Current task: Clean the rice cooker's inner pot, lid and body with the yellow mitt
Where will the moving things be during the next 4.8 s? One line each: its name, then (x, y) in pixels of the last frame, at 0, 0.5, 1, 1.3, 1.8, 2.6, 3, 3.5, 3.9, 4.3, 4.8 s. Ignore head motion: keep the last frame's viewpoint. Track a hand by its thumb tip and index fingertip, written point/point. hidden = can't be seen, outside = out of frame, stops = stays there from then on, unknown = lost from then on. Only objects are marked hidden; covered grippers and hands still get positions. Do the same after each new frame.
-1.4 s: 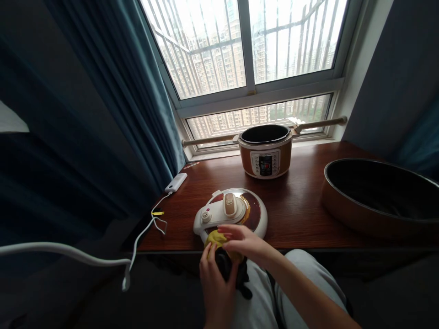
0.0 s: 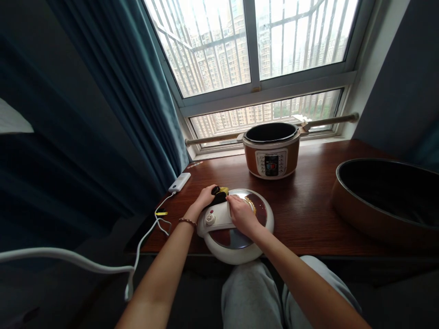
yellow and dark gray mitt: (219, 195) (198, 220) (227, 252) (254, 254) (229, 245) (242, 250) (261, 242) (263, 249) stops
left hand: (217, 195)/(219, 189) (197, 224)/(197, 216) (224, 267)/(223, 251) (243, 264)/(254, 242) (221, 255)/(224, 240) (235, 262)/(239, 244) (258, 253)/(265, 235) (257, 250)/(257, 234) (257, 250)/(257, 234) (258, 250)/(257, 235) (256, 244)/(248, 229)
right hand: (233, 206)/(225, 197) (233, 207)/(225, 197) (232, 207)/(225, 198) (232, 207)/(225, 201) (233, 208)/(225, 200) (233, 208)/(225, 202) (245, 195)/(240, 187) (248, 221)/(243, 217) (247, 224)/(243, 219) (247, 226)/(243, 220) (251, 236)/(244, 224)

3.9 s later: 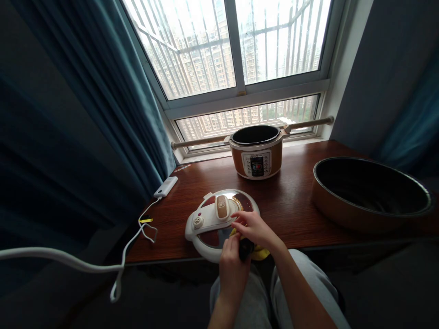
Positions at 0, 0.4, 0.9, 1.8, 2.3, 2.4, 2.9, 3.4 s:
yellow and dark gray mitt: (248, 247) (249, 247) (246, 245) (249, 193) (221, 228) (219, 226) (235, 198) (277, 196)
white-rimmed rice cooker lid: (223, 224) (223, 224) (223, 224) (223, 224) (222, 224) (219, 222) (212, 199) (240, 199)
left hand: (243, 249)/(243, 234) (244, 249)/(243, 234) (242, 243)/(234, 230) (209, 266)/(206, 262) unknown
right hand: (232, 224)/(229, 220) (233, 227)/(229, 221) (236, 236)/(229, 224) (250, 202)/(257, 185) (220, 267)/(209, 223) (219, 261)/(207, 223) (236, 221)/(239, 195) (270, 198)/(276, 190)

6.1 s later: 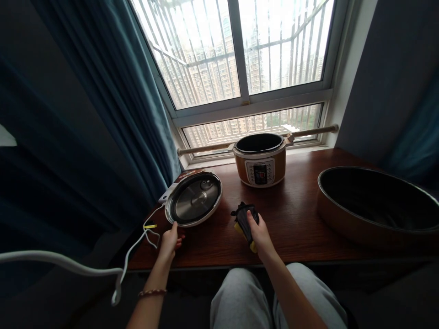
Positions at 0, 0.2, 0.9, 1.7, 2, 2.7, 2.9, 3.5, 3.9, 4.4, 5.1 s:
yellow and dark gray mitt: (246, 222) (245, 222) (246, 222) (362, 198) (256, 148) (256, 151) (257, 158) (256, 180) (260, 170) (269, 184) (279, 176)
brown and white rice cooker body: (260, 161) (260, 161) (260, 161) (260, 161) (260, 161) (259, 162) (261, 169) (263, 192) stops
left hand: (179, 222)/(183, 231) (179, 215)/(184, 224) (182, 203)/(188, 215) (212, 210)/(214, 222) (231, 174)/(233, 183) unknown
right hand: (249, 210)/(247, 213) (249, 210)/(247, 213) (250, 210)/(247, 213) (377, 202)/(389, 193) (260, 144)/(264, 141) (253, 149)/(260, 152) (256, 156)/(264, 159) (252, 178)/(262, 182) (267, 173)/(263, 172) (271, 192)/(265, 184) (280, 181)/(277, 178)

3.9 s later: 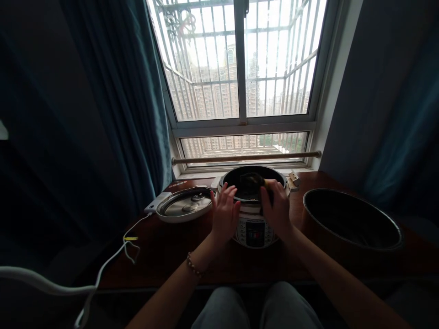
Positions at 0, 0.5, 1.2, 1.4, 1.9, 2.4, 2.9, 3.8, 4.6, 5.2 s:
yellow and dark gray mitt: (254, 186) (261, 199) (270, 193) (265, 194) (274, 176) (258, 167) (275, 177) (227, 187) (227, 190) (242, 170)
left hand: (238, 202)/(236, 189) (238, 210)/(244, 197) (238, 209)/(243, 197) (237, 209)/(243, 197) (237, 210)/(242, 197) (236, 209)/(242, 196) (237, 210)/(243, 197) (256, 200)/(243, 180) (228, 184)/(231, 184) (237, 172)/(245, 164)
right hand: (260, 189)/(256, 187) (263, 206)/(258, 199) (271, 197)/(268, 194) (266, 195)/(267, 195) (274, 175)/(270, 171) (253, 166)/(254, 163) (274, 176)/(271, 174) (237, 177)/(234, 192) (264, 192)/(268, 205) (265, 192)/(267, 204)

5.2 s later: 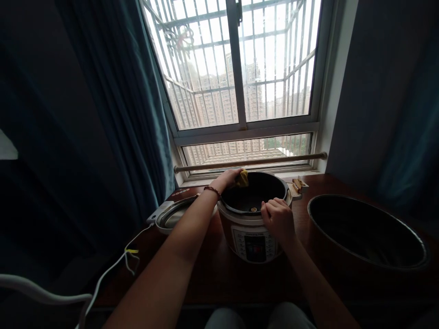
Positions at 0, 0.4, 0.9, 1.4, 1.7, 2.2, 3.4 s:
yellow and dark gray mitt: (242, 178) (244, 178) (247, 187) (251, 199) (254, 208) (232, 202) hidden
brown and white rice cooker body: (255, 217) (253, 218) (251, 220) (251, 222) (251, 219) (245, 212) (240, 208)
right hand: (264, 203)/(267, 217) (264, 204)/(267, 217) (264, 204)/(267, 218) (264, 204)/(266, 218) (264, 204)/(266, 218) (222, 188)/(233, 202) unknown

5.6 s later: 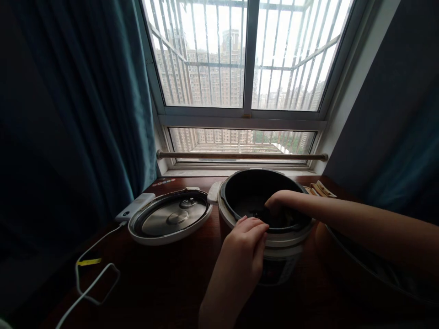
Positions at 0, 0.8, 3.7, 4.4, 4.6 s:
yellow and dark gray mitt: hidden (277, 222) hidden (282, 218) (289, 221)
brown and white rice cooker body: (264, 228) (274, 224) (283, 222) (282, 226) (280, 226)
left hand: (265, 234)/(279, 228) (267, 232)/(276, 225) (255, 202)/(253, 198) (268, 219)/(269, 222) (278, 225)/(282, 224)

